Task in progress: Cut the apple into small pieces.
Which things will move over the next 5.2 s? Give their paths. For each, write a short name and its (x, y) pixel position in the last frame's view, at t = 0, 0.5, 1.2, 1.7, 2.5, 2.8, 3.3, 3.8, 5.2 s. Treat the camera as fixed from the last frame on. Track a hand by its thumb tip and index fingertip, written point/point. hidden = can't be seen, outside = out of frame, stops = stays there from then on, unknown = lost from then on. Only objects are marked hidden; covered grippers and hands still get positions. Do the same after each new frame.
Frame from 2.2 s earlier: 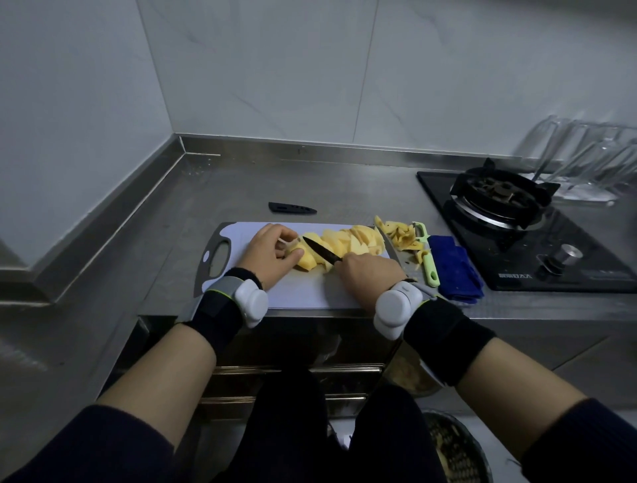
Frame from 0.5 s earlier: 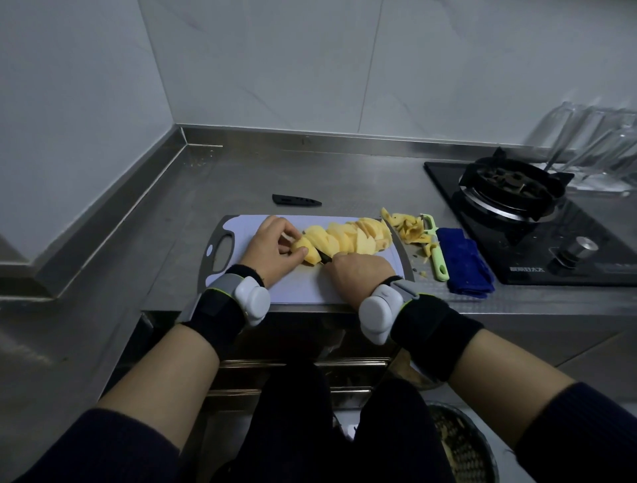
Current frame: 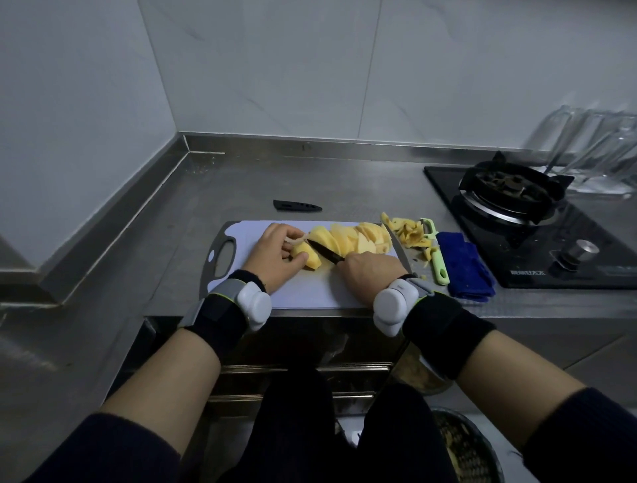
left hand: (304, 254)/(303, 240) (315, 261)/(299, 244) (310, 255)/(299, 248) (309, 256)/(299, 250) (310, 257)/(298, 250) (310, 257)/(297, 250) (309, 254)/(308, 238) (303, 252)/(295, 249) (304, 252)/(297, 247)
right hand: (345, 264)/(353, 267) (337, 256)/(351, 261) (334, 251)/(349, 257) (335, 255)/(349, 259) (346, 267)/(346, 262) (339, 270)/(341, 267) (342, 262)/(350, 263) (333, 254)/(348, 259) (339, 273)/(338, 268)

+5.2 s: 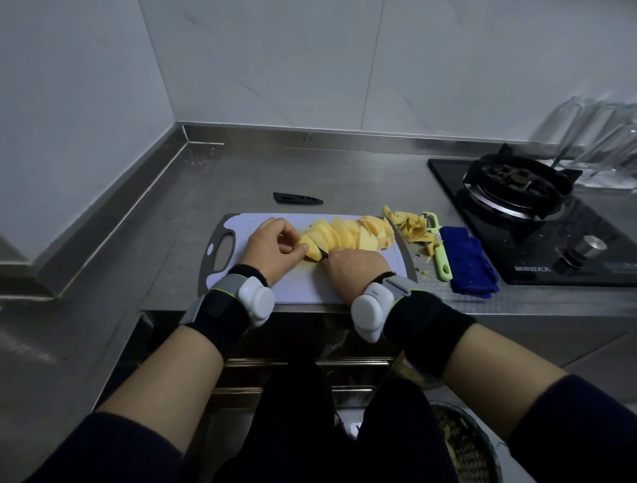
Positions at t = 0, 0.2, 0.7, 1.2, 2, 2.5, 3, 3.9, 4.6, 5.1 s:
black paring knife: (324, 255) (327, 256) (329, 241) (326, 246) (321, 250) (326, 257) (329, 249) (321, 246) (323, 255) (329, 259)
left hand: (304, 246)/(297, 240) (303, 247)/(311, 236) (304, 246)/(295, 242) (305, 246)/(293, 245) (304, 246)/(293, 245) (304, 247)/(306, 240) (304, 244)/(297, 233) (304, 247)/(296, 244) (305, 247)/(295, 244) (303, 248)/(311, 239)
right hand: (340, 268)/(339, 262) (342, 267)/(345, 267) (339, 246)/(353, 253) (340, 254)/(350, 257) (342, 263)/(343, 260) (343, 267)/(344, 265) (344, 256)/(353, 261) (333, 253)/(345, 258) (342, 267)/(342, 263) (347, 268)/(350, 269)

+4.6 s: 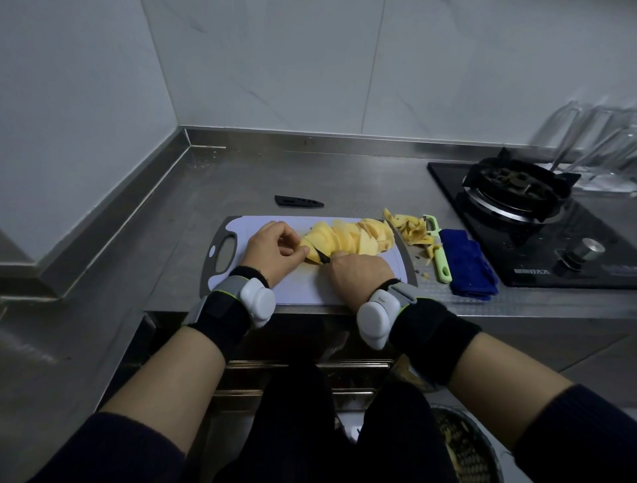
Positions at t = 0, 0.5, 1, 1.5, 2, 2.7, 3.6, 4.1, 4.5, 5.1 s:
black paring knife: (323, 257) (329, 261) (327, 245) (323, 249) (321, 254) (327, 260) (330, 249) (325, 251) (323, 258) (329, 247)
left hand: (306, 249)/(296, 246) (303, 250)/(311, 241) (305, 249)/(296, 247) (306, 249)/(297, 247) (306, 249)/(296, 247) (304, 250)/(312, 242) (306, 247)/(299, 244) stops
right hand: (342, 270)/(342, 266) (347, 270)/(350, 271) (336, 250)/(352, 256) (336, 256)/(348, 259) (343, 266)/(344, 264) (343, 268)/(348, 272) (340, 255)/(355, 260) (344, 263)/(348, 262) (337, 270)/(339, 269) (338, 252)/(354, 258)

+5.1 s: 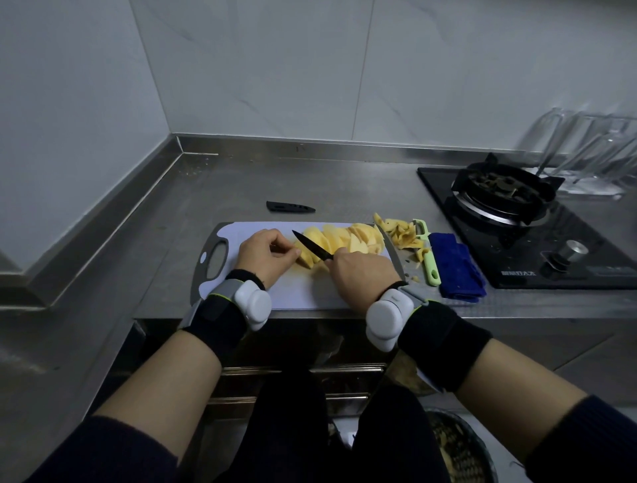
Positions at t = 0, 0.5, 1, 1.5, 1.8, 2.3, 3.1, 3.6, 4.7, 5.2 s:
left hand: (297, 252)/(289, 254) (296, 252)/(286, 258) (296, 252)/(285, 257) (293, 251)/(287, 257) (293, 251)/(286, 256) (293, 250)/(286, 257) (293, 252)/(289, 254) (294, 251)/(289, 256) (297, 231)/(300, 234) (330, 236)/(325, 248)
right hand: (328, 256)/(344, 263) (332, 265)/(337, 266) (331, 274)/(331, 272) (327, 256)/(343, 261) (328, 261)/(343, 266) (326, 266)/(335, 269) (328, 259)/(344, 265) (333, 263)/(345, 267) (321, 255)/(339, 260) (341, 251)/(345, 247)

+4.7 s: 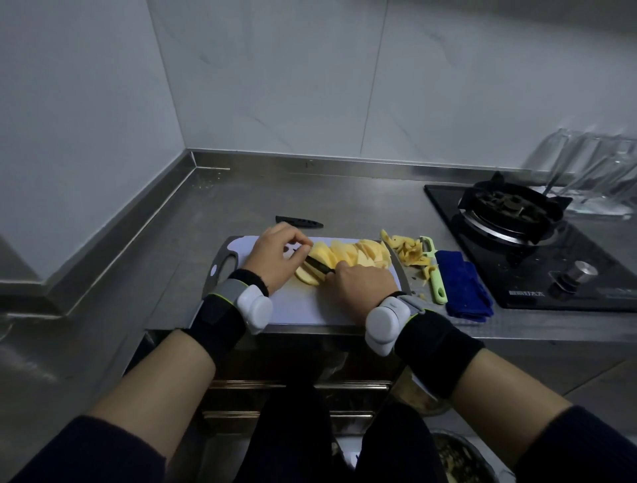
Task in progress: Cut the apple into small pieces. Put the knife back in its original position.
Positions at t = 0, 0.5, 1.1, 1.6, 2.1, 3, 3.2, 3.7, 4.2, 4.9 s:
black paring knife: (321, 267) (341, 266) (382, 246) (364, 223) (321, 226) (354, 200) (354, 197) (354, 202) (352, 220) (350, 212)
black knife sheath: (299, 222) (299, 222) (299, 222) (299, 222) (299, 222) (299, 222) (308, 219) (300, 184) (299, 187) (328, 193)
peeled yellow apple slices: (340, 258) (348, 254) (338, 262) (347, 256) (316, 259) (323, 243) stops
left hand: (305, 246)/(309, 249) (338, 252)/(333, 263) (321, 236)/(318, 229) (362, 276)/(339, 228) (326, 276)/(318, 241) (297, 216)/(302, 208) (300, 222)/(303, 209) (299, 190)/(293, 185) (298, 193)/(295, 187) (332, 207)/(329, 203)
right hand: (329, 270)/(346, 275) (349, 267)/(353, 263) (385, 255)/(394, 255) (366, 236)/(374, 247) (324, 242)/(332, 249) (357, 215)/(360, 233) (355, 214)/(358, 230) (362, 220)/(362, 241) (365, 234)/(366, 253) (352, 219)/(351, 239)

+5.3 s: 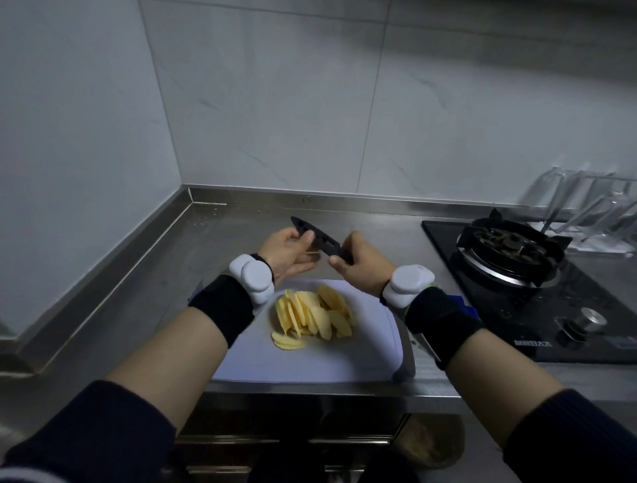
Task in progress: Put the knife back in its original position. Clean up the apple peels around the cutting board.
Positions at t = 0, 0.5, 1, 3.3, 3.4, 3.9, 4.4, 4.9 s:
black paring knife: (341, 253) (325, 260) (333, 261) stops
black knife sheath: (314, 234) (296, 259) stops
light green peeler: (427, 288) (427, 288) (427, 288) (434, 282) (433, 260) (313, 239) (329, 249) (329, 249)
left hand: (311, 236)/(310, 240) (273, 278)/(271, 281) (275, 278)/(273, 280) (395, 303)/(394, 305) (380, 282)/(377, 285) (304, 258)/(306, 262) (316, 258)/(317, 261) (384, 308)/(383, 308)
right hand: (332, 257)/(345, 253) (328, 267)/(330, 259) (332, 260)/(330, 259) (430, 297)/(433, 294) (434, 282)/(439, 278) (333, 251)/(327, 238) (362, 254)/(360, 249) (439, 318)/(460, 306)

